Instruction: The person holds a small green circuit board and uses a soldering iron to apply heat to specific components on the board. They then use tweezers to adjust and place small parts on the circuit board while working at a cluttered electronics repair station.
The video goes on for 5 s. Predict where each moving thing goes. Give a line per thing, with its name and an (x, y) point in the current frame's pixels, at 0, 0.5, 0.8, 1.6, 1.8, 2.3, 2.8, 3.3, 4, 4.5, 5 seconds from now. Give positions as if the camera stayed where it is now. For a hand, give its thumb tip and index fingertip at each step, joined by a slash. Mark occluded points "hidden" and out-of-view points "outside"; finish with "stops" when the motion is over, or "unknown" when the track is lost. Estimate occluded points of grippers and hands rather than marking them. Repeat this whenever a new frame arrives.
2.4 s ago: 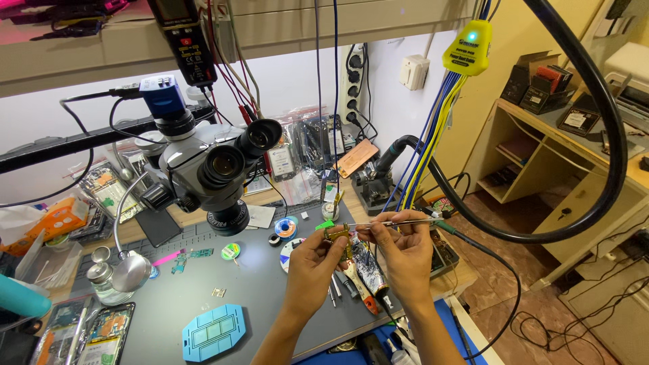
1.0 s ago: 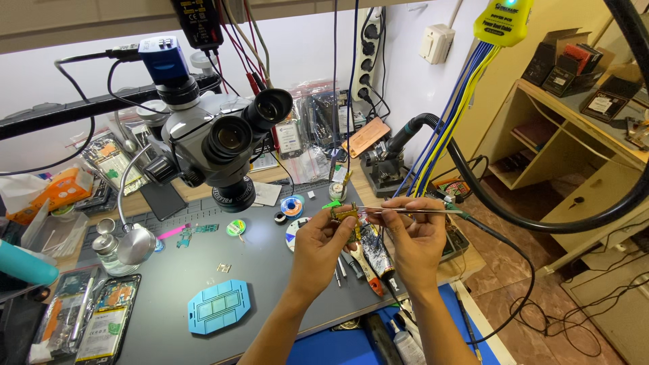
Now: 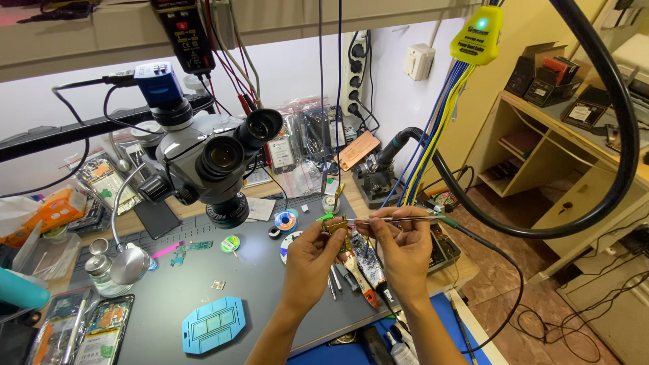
small circuit board with gold shield: (336, 226) (335, 227) (335, 228) (333, 227) (332, 227) (328, 229) (337, 243) (339, 240) (328, 227) (331, 228) (334, 230)
metal tweezers: (396, 220) (395, 219) (395, 221) (398, 222) (397, 222) (382, 232) (362, 237) (362, 239) (408, 218) (397, 218) (397, 222)
left hand: (342, 234)/(345, 220) (342, 235)/(345, 221) (343, 234)/(344, 222) (340, 234)/(343, 222) (340, 234)/(343, 221) (337, 239)/(338, 224) (341, 246)/(346, 237) (342, 249)/(345, 237) (338, 239)/(333, 223) (342, 238)/(336, 222) (345, 241)/(338, 220)
right hand: (376, 223)/(394, 216) (376, 222)/(393, 216) (376, 224)/(394, 219) (379, 224)/(396, 220) (378, 225)/(395, 220) (363, 233)/(354, 223) (348, 243)/(346, 237) (353, 243)/(354, 243) (385, 221)/(374, 214) (371, 222)/(378, 215) (367, 221)/(374, 215)

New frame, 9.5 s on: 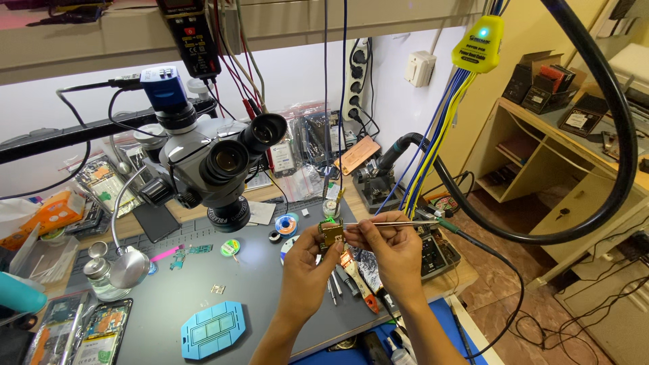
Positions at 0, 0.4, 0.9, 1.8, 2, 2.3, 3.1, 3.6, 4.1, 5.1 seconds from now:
metal tweezers: (390, 224) (390, 225) (390, 225) (389, 225) (389, 224) (387, 225) (379, 242) (373, 235) (368, 239) (368, 239)
left hand: (341, 246)/(338, 227) (341, 246)/(338, 227) (340, 246)/(338, 227) (339, 247)/(337, 228) (339, 247)/(337, 228) (336, 245)/(333, 229) (332, 244)/(331, 230) (332, 240)/(334, 230) (341, 249)/(343, 243) (342, 251)/(344, 245)
right hand: (365, 225)/(370, 224) (363, 224)/(370, 224) (362, 225)/(369, 224) (361, 227)/(368, 224) (361, 227)/(367, 225) (361, 227)/(368, 224) (362, 239)/(355, 228) (359, 241)/(353, 230) (352, 247)/(348, 248) (351, 248)/(347, 255)

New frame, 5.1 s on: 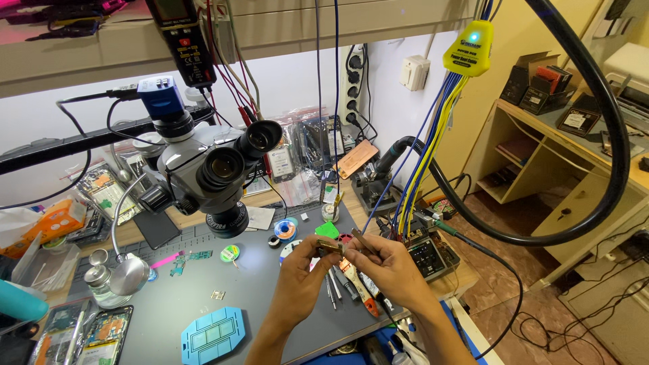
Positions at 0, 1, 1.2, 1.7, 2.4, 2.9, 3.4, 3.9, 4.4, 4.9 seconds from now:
small circuit board with gold shield: (330, 246) (320, 236) (327, 236) stops
metal tweezers: (365, 242) (407, 235) (404, 234) (386, 246) (373, 237) (368, 239) stops
left hand: (339, 255)/(341, 248) (329, 239)/(329, 231) (336, 237)/(337, 229) (333, 233)/(333, 223) (339, 234)/(340, 221) (341, 237)/(344, 224) (341, 238)/(345, 224) (339, 239)/(343, 224) (337, 236)/(344, 231) (336, 236)/(344, 230)
right hand: (347, 252)/(344, 258) (397, 229)/(379, 233) (374, 236)/(373, 223) (400, 296)/(377, 211) (357, 233)/(352, 225) (351, 231)/(346, 226) stops

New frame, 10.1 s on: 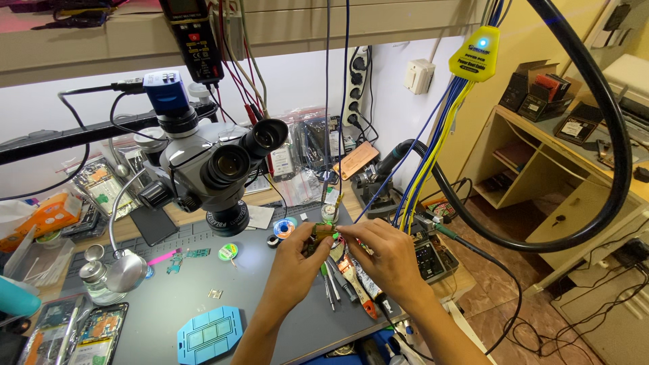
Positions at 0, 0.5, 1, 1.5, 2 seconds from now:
left hand: (330, 239)/(337, 232) (330, 240)/(337, 234) (329, 239)/(335, 233) (330, 245)/(333, 228) (324, 252)/(326, 248)
right hand: (344, 239)/(339, 228) (344, 240)/(338, 228) (347, 240)/(341, 225) (343, 248)/(338, 236) (339, 250)/(333, 243)

